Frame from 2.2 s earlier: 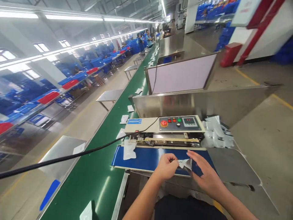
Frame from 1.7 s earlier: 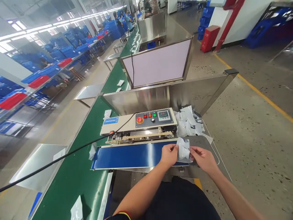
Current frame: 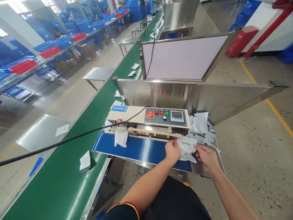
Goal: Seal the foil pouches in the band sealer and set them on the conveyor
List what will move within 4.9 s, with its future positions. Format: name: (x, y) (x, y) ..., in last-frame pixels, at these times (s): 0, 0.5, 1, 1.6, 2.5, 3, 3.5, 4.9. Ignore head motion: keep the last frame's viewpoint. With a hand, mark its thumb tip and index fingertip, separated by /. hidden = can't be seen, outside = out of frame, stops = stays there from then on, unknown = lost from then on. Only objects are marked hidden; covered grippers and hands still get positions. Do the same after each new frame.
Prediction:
silver foil pouch: (187, 149) (102, 154) (102, 154) (102, 154) hidden hidden hidden hidden
silver foil pouch: hidden (84, 160) (84, 151) (165, 159) (173, 147) (150, 143) (150, 143) hidden
silver foil pouch: hidden hidden hidden hidden (193, 128) (198, 137) (191, 150) (121, 137)
left hand: (176, 141)/(178, 143) (105, 154)/(104, 153) (79, 155)/(81, 158) (160, 152)/(162, 155) (164, 141)/(162, 141) (198, 143)/(196, 138) (184, 142)/(184, 147) (179, 140)/(178, 142)

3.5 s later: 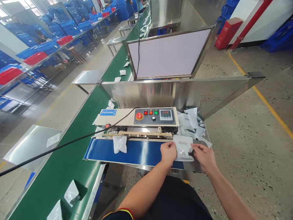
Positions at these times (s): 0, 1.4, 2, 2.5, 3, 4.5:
silver foil pouch: (183, 148) (117, 141) (117, 141) hidden hidden hidden
silver foil pouch: hidden (169, 156) (92, 160) (92, 160) (92, 160) hidden
silver foil pouch: hidden hidden (88, 166) (93, 165) (174, 157) (132, 145)
left hand: (176, 141)/(177, 146) (171, 139)/(171, 141) (88, 173)/(80, 171) (76, 171)/(78, 175) (168, 154)/(172, 159) (73, 161)/(76, 162)
right hand: (190, 144)/(190, 147) (182, 141)/(184, 143) unknown

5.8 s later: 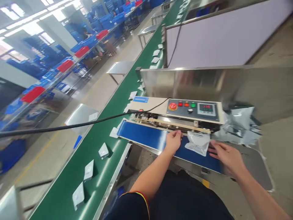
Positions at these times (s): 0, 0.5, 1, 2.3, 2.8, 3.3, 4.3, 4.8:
silver foil pouch: (198, 143) (176, 138) (176, 138) hidden hidden hidden hidden hidden
silver foil pouch: hidden (117, 129) (116, 124) (193, 143) (193, 143) (193, 143) hidden hidden
silver foil pouch: hidden hidden hidden hidden hidden (145, 134) (200, 144) (177, 139)
left hand: (178, 130)/(180, 133) (117, 134)/(116, 131) (114, 122)/(115, 125) (170, 131)/(171, 132) unknown

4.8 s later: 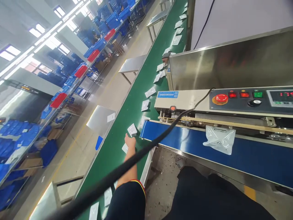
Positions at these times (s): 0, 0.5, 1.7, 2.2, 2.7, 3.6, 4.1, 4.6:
silver foil pouch: (132, 130) (146, 127) outside (198, 124) (198, 124) (198, 124) hidden hidden
silver foil pouch: hidden hidden hidden (135, 129) (149, 129) (284, 149) (232, 142) (232, 142)
silver foil pouch: hidden hidden hidden hidden hidden hidden (135, 142) (141, 137)

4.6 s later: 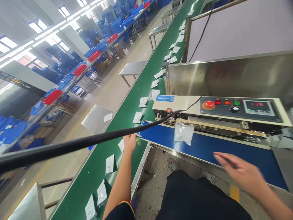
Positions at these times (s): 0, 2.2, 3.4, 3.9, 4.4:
silver foil pouch: (139, 136) (173, 131) hidden hidden hidden
silver foil pouch: hidden (140, 126) (239, 146) stops
silver foil pouch: hidden hidden hidden (127, 130) (148, 130)
left hand: (136, 134)/(137, 137) (136, 126)/(136, 129) (190, 129)/(191, 130) unknown
right hand: (208, 157)/(205, 153) (219, 156)/(218, 156) unknown

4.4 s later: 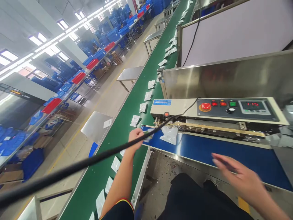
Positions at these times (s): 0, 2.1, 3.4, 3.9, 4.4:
silver foil pouch: (147, 136) (176, 135) hidden hidden hidden
silver foil pouch: hidden (144, 127) (182, 131) stops
silver foil pouch: hidden hidden hidden (133, 128) (189, 147)
left hand: (142, 134)/(141, 137) (142, 130)/(142, 132) (182, 136)/(181, 135) (135, 127)/(133, 128) (178, 141)/(177, 143)
right hand: (218, 161)/(216, 157) (230, 164)/(226, 162) unknown

